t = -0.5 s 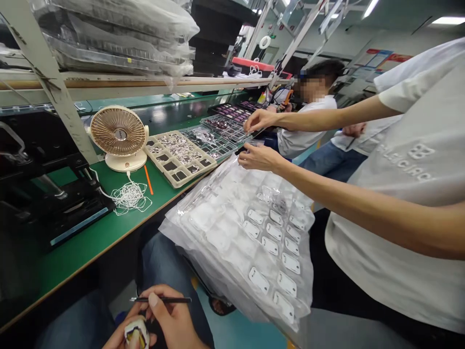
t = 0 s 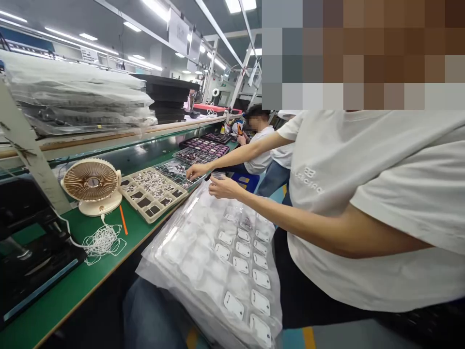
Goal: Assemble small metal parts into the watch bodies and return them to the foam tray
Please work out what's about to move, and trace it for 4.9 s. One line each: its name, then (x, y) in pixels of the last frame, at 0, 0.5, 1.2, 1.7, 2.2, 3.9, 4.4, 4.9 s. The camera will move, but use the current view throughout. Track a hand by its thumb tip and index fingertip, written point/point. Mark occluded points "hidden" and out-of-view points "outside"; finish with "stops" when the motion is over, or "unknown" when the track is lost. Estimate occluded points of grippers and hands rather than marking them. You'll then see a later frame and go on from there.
black tweezers: (128, 346) (115, 337) outside outside outside (173, 218) (220, 239) (189, 268)
right hand: (227, 172)/(208, 172) (130, 340)/(124, 334) outside outside outside (161, 219)/(156, 225) (222, 252)/(225, 250) (132, 333)/(138, 332)

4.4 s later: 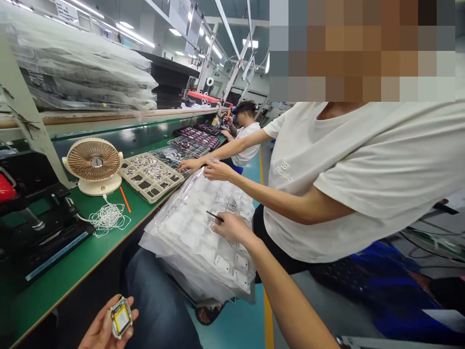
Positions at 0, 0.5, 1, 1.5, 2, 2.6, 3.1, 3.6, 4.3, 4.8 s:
black tweezers: (215, 216) (191, 238) (152, 274) (139, 307) outside (116, 295) (84, 253) (48, 205) (54, 241) outside
watch body with yellow-taped battery: (118, 315) (142, 311) (112, 321) (98, 327) (86, 330) (87, 326) (77, 269) (61, 260) (36, 256) hidden
cream watch back cover: hidden (147, 285) (129, 293) (104, 320) (87, 326) (87, 323) (78, 267) (62, 258) hidden hidden
watch body with cream back: hidden hidden hidden hidden hidden hidden hidden (6, 250) outside outside
right hand: (216, 227)/(219, 225) (148, 286)/(151, 286) (132, 300)/(136, 294) (107, 340)/(103, 321) (108, 335)/(89, 327) (90, 312)/(107, 322) (48, 216)/(48, 194) (33, 208)/(18, 208) (71, 231)/(47, 229) outside

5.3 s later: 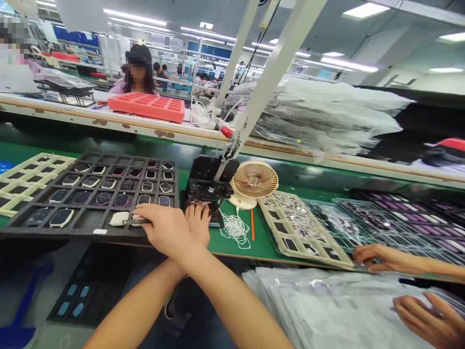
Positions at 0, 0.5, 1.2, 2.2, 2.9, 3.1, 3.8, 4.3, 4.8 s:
black tweezers: (142, 222) (242, 170) (253, 183) (266, 248) (226, 273) (215, 279) (208, 299) (208, 298) (209, 303)
watch body with yellow-taped battery: (61, 218) (61, 218) (61, 218) hidden (132, 265) (159, 276) (177, 274) (178, 275) (177, 278)
left hand: (208, 218)/(211, 206) (212, 220)/(212, 208) (198, 232)/(205, 222) (79, 208)/(70, 210) (122, 256)/(133, 245) (159, 267)/(160, 256) (184, 272)/(182, 262) (186, 274)/(183, 263) (186, 276)/(184, 265)
right hand: (143, 222)/(131, 217) (223, 161)/(218, 160) (243, 173)/(238, 165) (254, 234)/(234, 243) (213, 259)/(200, 267) (200, 275)/(196, 272) (186, 287)/(183, 277) (187, 285)/(186, 277) (188, 289)/(185, 281)

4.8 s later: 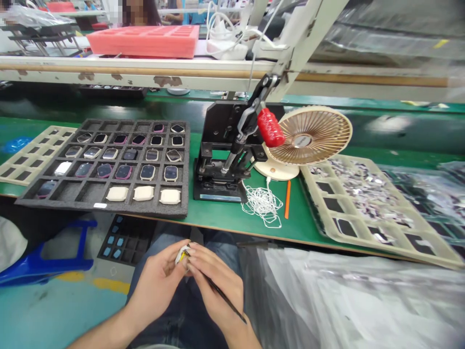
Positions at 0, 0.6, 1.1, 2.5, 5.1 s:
black tweezers: (217, 289) (218, 291) (223, 301) (305, 176) hidden
watch body with yellow-taped battery: (182, 255) (183, 256) (190, 257) (233, 303) hidden
left hand: (191, 256)/(192, 241) (192, 258)/(192, 241) (195, 258)/(196, 240) (225, 282)/(225, 262) unknown
right hand: (194, 267)/(188, 262) (195, 268)/(188, 264) (199, 269)/(193, 264) (308, 181)/(286, 195) unknown

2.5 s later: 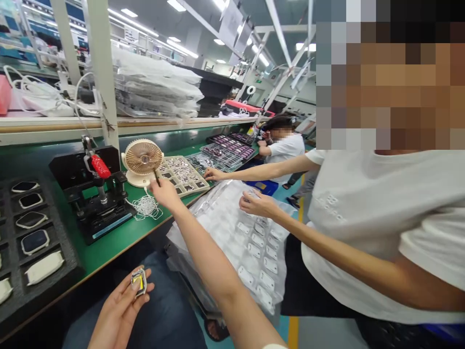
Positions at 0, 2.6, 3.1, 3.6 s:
black tweezers: (157, 177) hidden hidden (167, 255)
watch body with yellow-taped battery: (138, 281) hidden hidden (137, 267)

